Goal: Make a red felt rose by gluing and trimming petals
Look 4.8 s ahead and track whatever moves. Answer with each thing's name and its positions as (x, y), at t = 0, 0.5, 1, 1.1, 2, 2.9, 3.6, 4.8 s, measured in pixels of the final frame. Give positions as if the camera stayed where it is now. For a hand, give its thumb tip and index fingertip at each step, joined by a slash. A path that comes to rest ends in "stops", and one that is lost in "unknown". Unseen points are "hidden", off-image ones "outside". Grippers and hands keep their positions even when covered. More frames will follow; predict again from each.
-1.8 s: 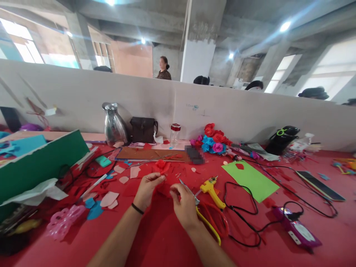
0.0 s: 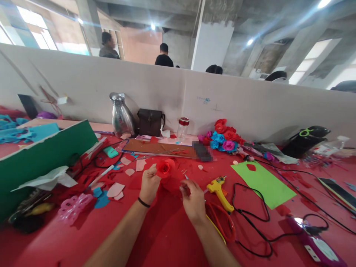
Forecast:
red felt rose: (165, 168) (160, 160) (136, 151) (136, 151) (165, 171) (131, 150) (127, 155) (138, 156)
red felt petal: hidden hidden hidden hidden hidden hidden (154, 181) (153, 173)
left hand: (167, 172)/(165, 176) (166, 168)/(163, 169) (145, 159)/(142, 162) (145, 158)/(141, 162) (168, 174)/(165, 175) (136, 160)/(130, 162) (141, 161)/(137, 163) (148, 160)/(150, 168)
right hand: (185, 189)/(179, 184) (176, 207)/(179, 219) (215, 209)/(215, 202) (215, 211)/(216, 204) (223, 196)/(224, 188) (145, 191)/(143, 187) (150, 181)/(145, 180) (160, 171)/(164, 170)

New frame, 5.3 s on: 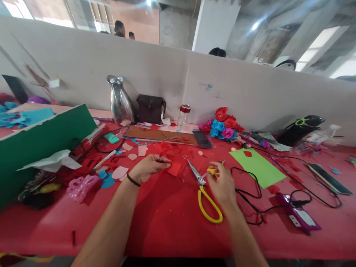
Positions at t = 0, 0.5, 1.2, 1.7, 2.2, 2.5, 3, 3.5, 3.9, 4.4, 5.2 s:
red felt rose: (165, 151) (171, 165) (175, 170) (176, 170) (176, 170) (175, 170) (164, 147) (170, 159) (167, 143) (169, 148) (172, 148)
yellow hot glue gun: (215, 172) (218, 168) (193, 198) (193, 198) (197, 196) (199, 194) (218, 169) stops
red felt petal: (175, 168) (176, 193) (169, 194) (169, 195) (171, 194) (172, 194) (175, 165) (179, 167) (179, 159) (188, 150) (188, 151)
left hand: (171, 167)/(169, 165) (175, 188)/(173, 184) (172, 189)/(171, 185) (170, 192)/(171, 184) (170, 191)/(170, 183) (170, 191)/(170, 182) (171, 163)/(170, 160) (172, 170)/(172, 166) (171, 153)/(170, 155) (174, 155)/(169, 157) (176, 156)/(172, 156)
right hand: (207, 173)/(207, 166) (225, 176)/(226, 167) (191, 209)/(190, 212) (191, 209)/(190, 209) unknown

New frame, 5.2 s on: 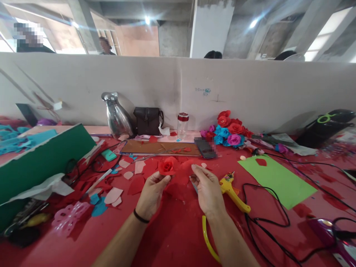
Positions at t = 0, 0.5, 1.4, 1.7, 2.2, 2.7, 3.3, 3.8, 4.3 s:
red felt rose: (168, 167) (167, 171) (169, 173) (170, 173) (171, 174) (172, 173) (172, 171) (170, 171) (175, 176)
left hand: (172, 177)/(169, 176) (174, 178)/(172, 174) (176, 179)/(176, 176) (175, 178)/(175, 176) (175, 179)/(174, 177) (175, 179)/(175, 177) (175, 180)/(174, 174) (174, 179)/(174, 176) (177, 181)/(178, 176)
right hand: (193, 165)/(192, 167) (189, 167)/(187, 167) (184, 169)/(179, 169) (185, 169)/(181, 169) (188, 169)/(183, 170) (177, 177)/(179, 170) (173, 178)/(173, 172) (184, 176)/(181, 168) (189, 172)/(184, 172)

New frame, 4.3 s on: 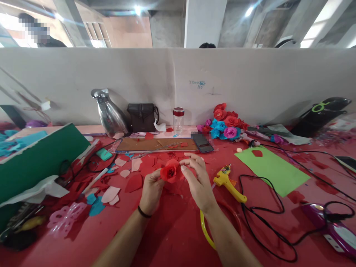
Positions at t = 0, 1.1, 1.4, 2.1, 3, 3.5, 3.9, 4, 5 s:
red felt rose: (171, 171) (170, 165) (169, 166) (168, 171) (171, 170) (173, 173) (174, 173) (173, 173) (168, 160)
right hand: (184, 167)/(179, 167) (169, 174)/(170, 172) (168, 175)/(171, 173) (166, 178)/(168, 172) (186, 163)/(180, 164) (181, 168)/(180, 170) (181, 168)/(181, 171) (181, 168)/(181, 171) (172, 173)/(171, 171)

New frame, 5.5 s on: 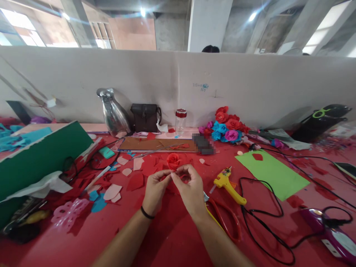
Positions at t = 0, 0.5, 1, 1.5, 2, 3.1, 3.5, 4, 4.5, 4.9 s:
red felt rose: (174, 161) (176, 161) (172, 160) (167, 156) (167, 155) (172, 158) stops
yellow hot glue gun: (225, 182) (225, 182) (225, 182) (225, 182) (223, 181) (194, 178) (192, 179) (191, 181) (191, 182) (188, 185)
left hand: (175, 174)/(174, 173) (176, 175)/(177, 174) (174, 173)/(173, 170) (169, 170)/(165, 169) (167, 168)/(165, 169) (172, 171)/(170, 173) stops
right hand: (174, 173)/(176, 173) (176, 170)/(178, 172) (180, 170)/(178, 171) (210, 179)/(206, 173) (230, 189)/(231, 183) (190, 185)/(193, 191) (187, 186)/(193, 192) (187, 188)/(193, 193) (188, 188)/(193, 191) (185, 190)/(191, 194)

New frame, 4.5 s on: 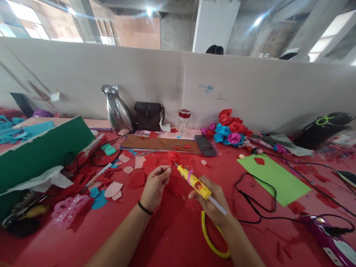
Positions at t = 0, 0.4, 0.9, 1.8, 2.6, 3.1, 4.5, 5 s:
yellow hot glue gun: (196, 183) (192, 186) (196, 183) (193, 184) (195, 183) hidden (213, 173) (224, 182)
left hand: (173, 170)/(170, 172) (175, 171)/(172, 172) (173, 170)/(170, 171) (173, 170)/(171, 171) (172, 169)/(169, 170) (174, 171)/(172, 172) (166, 168)/(169, 167) (179, 174)/(177, 172)

